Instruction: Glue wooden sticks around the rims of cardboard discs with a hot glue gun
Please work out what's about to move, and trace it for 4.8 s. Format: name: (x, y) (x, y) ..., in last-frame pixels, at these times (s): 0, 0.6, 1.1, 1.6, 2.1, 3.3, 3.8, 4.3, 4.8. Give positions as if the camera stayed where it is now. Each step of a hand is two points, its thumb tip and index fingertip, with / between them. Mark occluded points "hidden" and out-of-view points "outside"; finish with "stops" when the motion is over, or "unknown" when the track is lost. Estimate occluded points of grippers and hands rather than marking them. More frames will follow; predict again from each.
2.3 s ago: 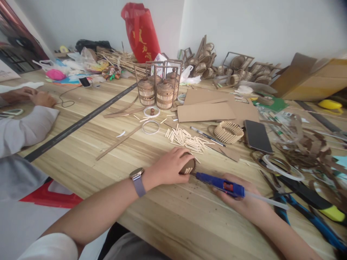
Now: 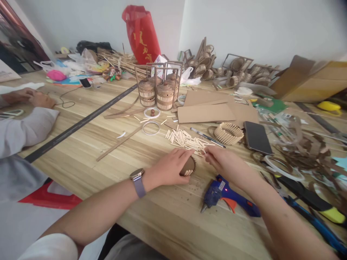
blue hot glue gun: (223, 193) (223, 193) (223, 193) (223, 193) (223, 193) (222, 193) (238, 177) (233, 179) (228, 183)
short wooden stick: hidden (196, 160) (193, 172) (191, 171) (190, 171) hidden hidden hidden hidden
right hand: (206, 154)/(203, 157) (201, 160)/(196, 165) (196, 172)/(192, 178) (192, 171)/(191, 180) (191, 171)/(189, 178) (233, 202)/(230, 200) (232, 186)/(232, 187) (220, 185)/(217, 184) (214, 186)/(216, 186)

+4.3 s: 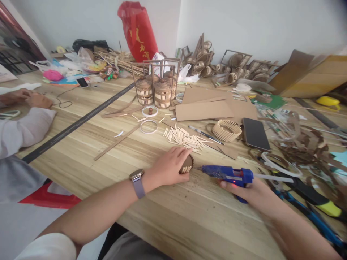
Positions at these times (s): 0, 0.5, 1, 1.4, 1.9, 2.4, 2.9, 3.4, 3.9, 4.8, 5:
blue hot glue gun: (230, 176) (225, 180) (223, 181) (222, 180) (222, 181) (222, 181) (229, 179) (219, 193) stops
short wooden stick: hidden hidden hidden hidden hidden hidden hidden hidden hidden (199, 157) (195, 168)
right hand: (218, 182)/(215, 181) (212, 183)/(214, 183) (211, 183)/(214, 185) (210, 183)/(215, 186) (211, 182)/(215, 185) (210, 182)/(216, 186) (220, 185)/(221, 188) (219, 169)/(221, 174) (205, 156)/(200, 157) (203, 159)/(201, 163) (201, 167)/(196, 170)

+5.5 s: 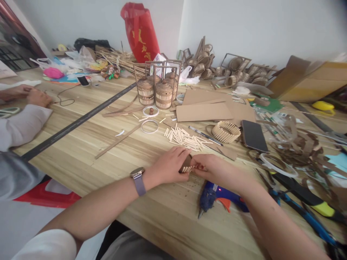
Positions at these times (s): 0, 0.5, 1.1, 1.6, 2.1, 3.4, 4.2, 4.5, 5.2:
blue hot glue gun: (218, 194) (218, 194) (218, 194) (218, 194) hidden (221, 177) (220, 176) (220, 177) (230, 172)
right hand: (195, 169)/(193, 174) (190, 169)/(189, 173) (192, 169)/(192, 173) (227, 192)/(231, 192) unknown

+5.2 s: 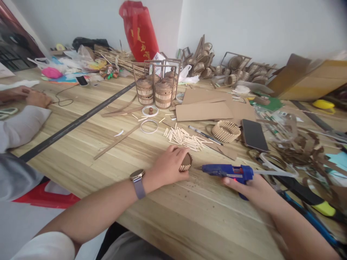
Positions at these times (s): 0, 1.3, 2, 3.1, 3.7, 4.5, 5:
blue hot glue gun: (230, 173) (217, 189) (217, 189) (217, 189) (217, 189) (222, 184) (237, 173)
right hand: (220, 177)/(222, 180) (192, 143)/(191, 145) (196, 165)/(194, 169) (192, 166)/(191, 173) (198, 165)/(194, 162) (232, 191)/(222, 185) (236, 184)/(231, 176)

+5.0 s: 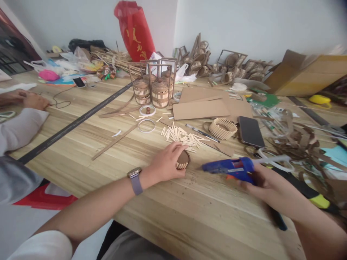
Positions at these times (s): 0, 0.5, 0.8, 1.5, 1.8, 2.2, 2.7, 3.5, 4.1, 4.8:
blue hot glue gun: (232, 168) (222, 173) (220, 175) (217, 176) (216, 177) (216, 177) (216, 177) (222, 181) (206, 187) (206, 187)
right hand: (232, 180)/(228, 172) (214, 181)/(213, 182) (212, 182)/(212, 184) (210, 181)/(210, 184) (210, 181)/(208, 183) (210, 182)/(208, 181) (210, 183)/(208, 181) (220, 178)/(228, 191) (193, 144)/(189, 144) (195, 157)/(193, 159)

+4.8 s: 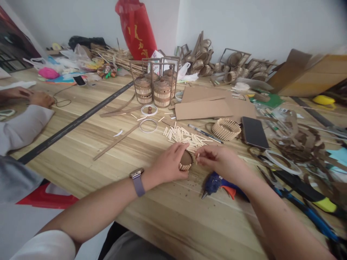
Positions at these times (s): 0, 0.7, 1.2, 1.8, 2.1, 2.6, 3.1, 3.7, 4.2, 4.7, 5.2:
blue hot glue gun: (219, 184) (219, 184) (219, 184) (219, 184) (219, 184) (219, 184) (224, 180) (230, 175) (225, 182) (219, 183) (219, 183)
short wooden stick: (197, 157) (191, 166) (190, 166) (190, 166) hidden hidden hidden hidden hidden hidden hidden
right hand: (199, 158)/(196, 160) (193, 167)/(191, 170) (194, 165)/(192, 169) (193, 165)/(192, 168) (193, 167)/(190, 164) (232, 180)/(238, 184) unknown

